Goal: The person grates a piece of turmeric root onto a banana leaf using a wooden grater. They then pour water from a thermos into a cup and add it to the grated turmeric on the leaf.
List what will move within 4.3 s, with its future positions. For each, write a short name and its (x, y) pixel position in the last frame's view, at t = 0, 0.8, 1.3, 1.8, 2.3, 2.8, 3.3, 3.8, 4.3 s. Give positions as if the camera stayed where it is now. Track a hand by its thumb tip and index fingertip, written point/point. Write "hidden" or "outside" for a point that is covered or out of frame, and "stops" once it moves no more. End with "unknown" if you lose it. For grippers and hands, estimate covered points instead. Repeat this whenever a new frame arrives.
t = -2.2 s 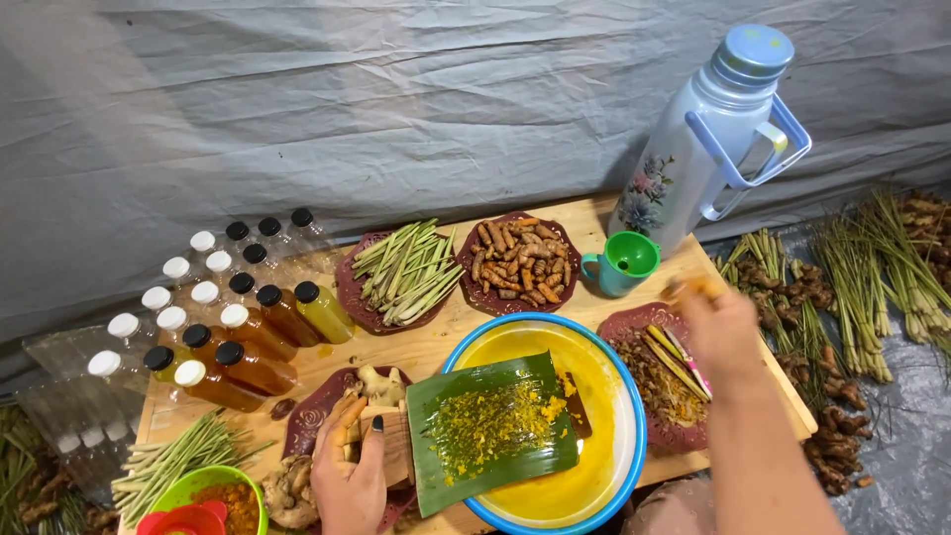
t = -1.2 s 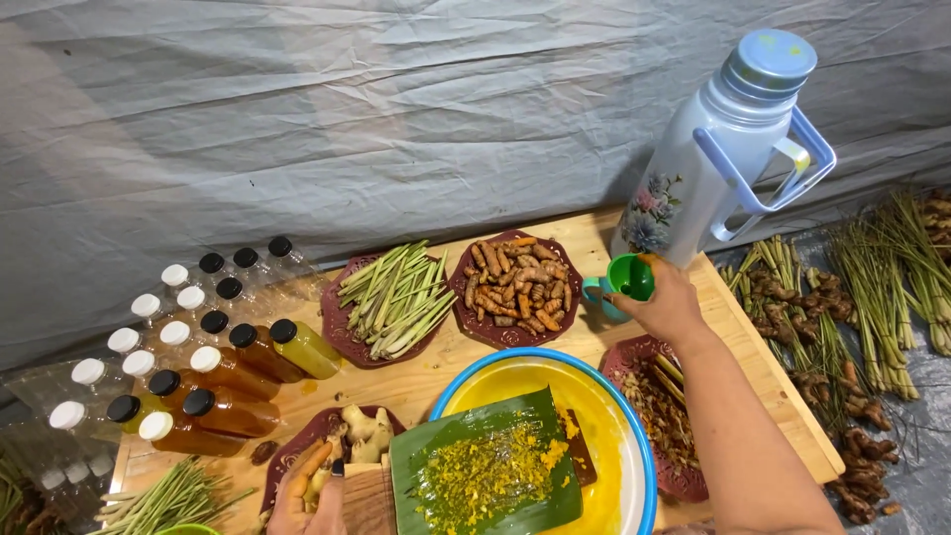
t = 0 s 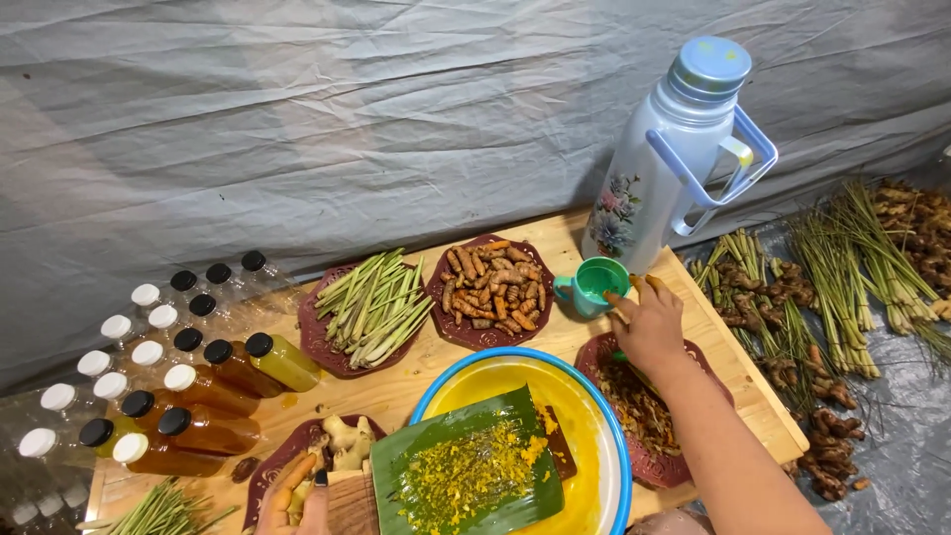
light blue floral thermos: (661, 171) (661, 171) (665, 178) (690, 206) (741, 247) (747, 264) (765, 271) (766, 288) (747, 290)
light blue thermos cap: (710, 67) (710, 67) (710, 67) (748, 108) (752, 159) (707, 189) (661, 218) (581, 255) (564, 266)
green plastic funnel: (620, 357) (627, 385) stops
wooden grater: (352, 507) (345, 507) (346, 506) (343, 506) (558, 427) stops
banana leaf with grated turmeric: (467, 470) (463, 471) (466, 472) (462, 470) (523, 407) stops
left hand: (321, 496)/(315, 470) (313, 484)/(307, 472) (308, 490)/(301, 473) (291, 485)/(287, 466) (345, 411)/(332, 372) (672, 246)/(668, 178) (659, 227)/(617, 240) (573, 244)/(552, 262) (560, 256)/(535, 264)
right hand: (610, 317)/(610, 296) (721, 244)/(719, 231) (709, 193)/(722, 180) (742, 190)/(753, 182) (810, 230)/(825, 220) (795, 252)/(816, 222) (767, 262)/(798, 221) (747, 256)/(770, 233) (738, 288)/(738, 241)

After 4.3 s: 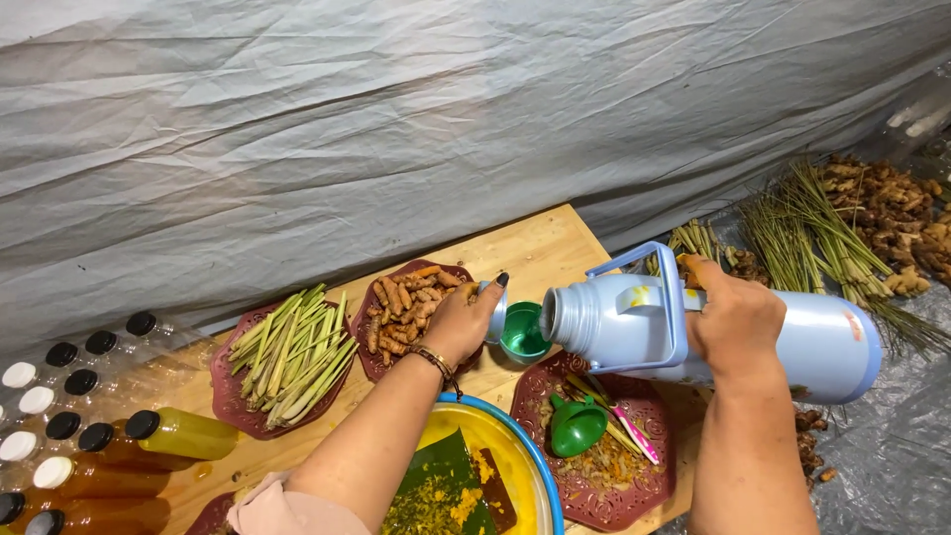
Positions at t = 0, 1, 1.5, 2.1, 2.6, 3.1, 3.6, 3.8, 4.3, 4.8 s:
light blue floral thermos: (698, 334) (688, 329) (681, 326) (679, 325) (684, 312) (717, 309) (680, 267) (645, 249) (606, 218) (599, 210)
light blue thermos cap: (493, 311) (489, 328) (487, 329) (485, 331) (527, 276) (629, 243) (755, 177) (667, 170) (645, 106) (653, 48)
left hand: (499, 286)/(478, 290) (501, 304)/(488, 326) (500, 307)/(488, 327) (498, 308)/(486, 332) (534, 267)/(511, 255) (630, 264)/(577, 211) (642, 294)/(645, 180) (542, 272)/(520, 217) (499, 333)/(483, 332) (501, 338)/(483, 342)
right hand: (697, 310)/(695, 258) (693, 296)/(688, 259) (690, 297)/(686, 258) (695, 297)/(687, 260) (709, 274)/(734, 242) (719, 283)/(759, 250) (736, 263)/(757, 233) (710, 238)/(736, 209) (671, 212)/(683, 212) (649, 224)/(690, 209)

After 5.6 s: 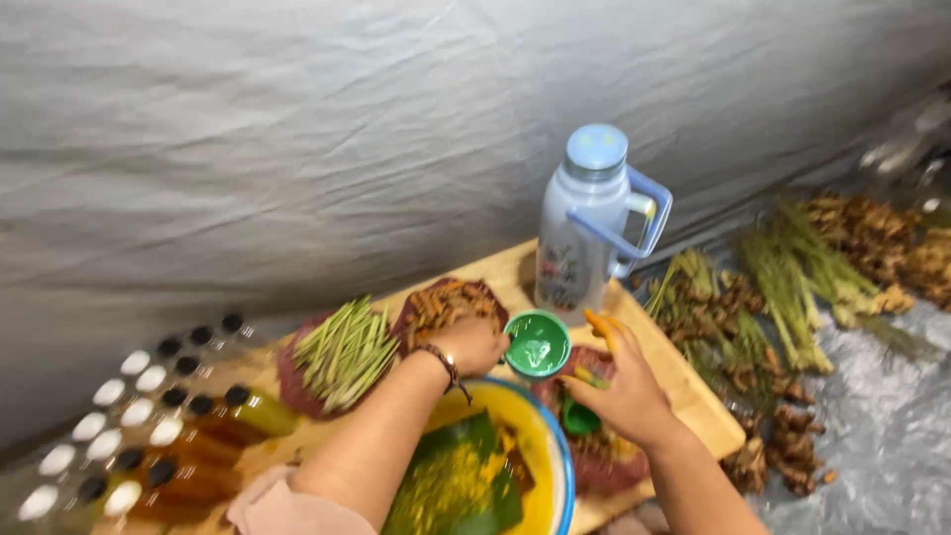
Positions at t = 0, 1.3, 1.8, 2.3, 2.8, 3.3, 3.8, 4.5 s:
teal plastic cup: (536, 345) (469, 384) (442, 395) (460, 400) (456, 414) (455, 422) (443, 390) (455, 382)
wooden grater: (517, 468) (346, 437) (346, 453) (344, 453) (352, 449) stops
banana leaf with grated turmeric: (450, 479) (423, 412) (425, 432) (425, 430) (421, 428) (422, 425) (433, 427) (436, 426)
left hand: (500, 342)/(485, 354) (323, 478)/(310, 439) (350, 508)/(318, 465) (339, 497)/(316, 465) (379, 499)/(321, 459) (390, 492)/(324, 455) (379, 493)/(326, 460) (377, 491)/(324, 462)
right hand: (569, 384)/(590, 316) (468, 421)/(495, 352) (455, 425)/(469, 361) (462, 435)/(485, 366) (469, 444)/(481, 379) (465, 453)/(478, 383) (459, 418)/(471, 357) (465, 413)/(484, 352)

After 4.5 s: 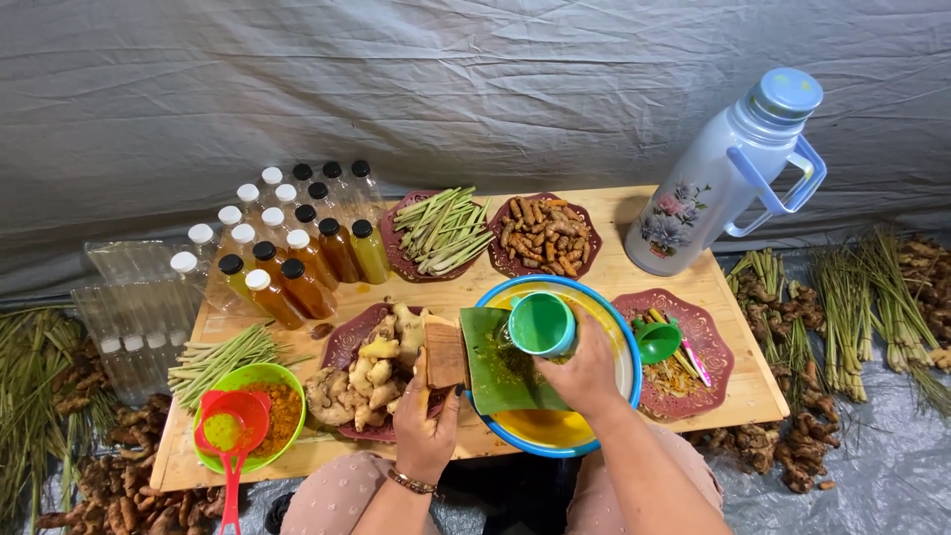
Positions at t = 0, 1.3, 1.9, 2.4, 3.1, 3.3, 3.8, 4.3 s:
teal plastic cup: (542, 325) (586, 331) (541, 332) (570, 325) (522, 345) (529, 343) (542, 340) (545, 353)
wooden grater: (444, 354) (429, 354) (422, 373) (422, 376) (422, 377) (423, 378) (428, 371) (429, 369)
banana leaf with grated turmeric: (505, 363) (511, 362) (497, 371) (507, 372) (485, 380) (486, 378) (496, 372) (495, 370)
left hand: (459, 391)/(425, 351) (432, 381)/(406, 347) (406, 372)/(398, 349) (402, 376)/(397, 351) (401, 375)/(400, 354) (403, 374)/(401, 353) (407, 374)/(403, 347) (410, 375)/(407, 346)
right hand: (540, 356)/(575, 308) (574, 363)/(616, 314) (543, 362)/(571, 310) (566, 353)/(600, 305) (524, 377)/(548, 322) (527, 375)/(554, 322) (542, 371)/(569, 318) (546, 384)/(574, 328)

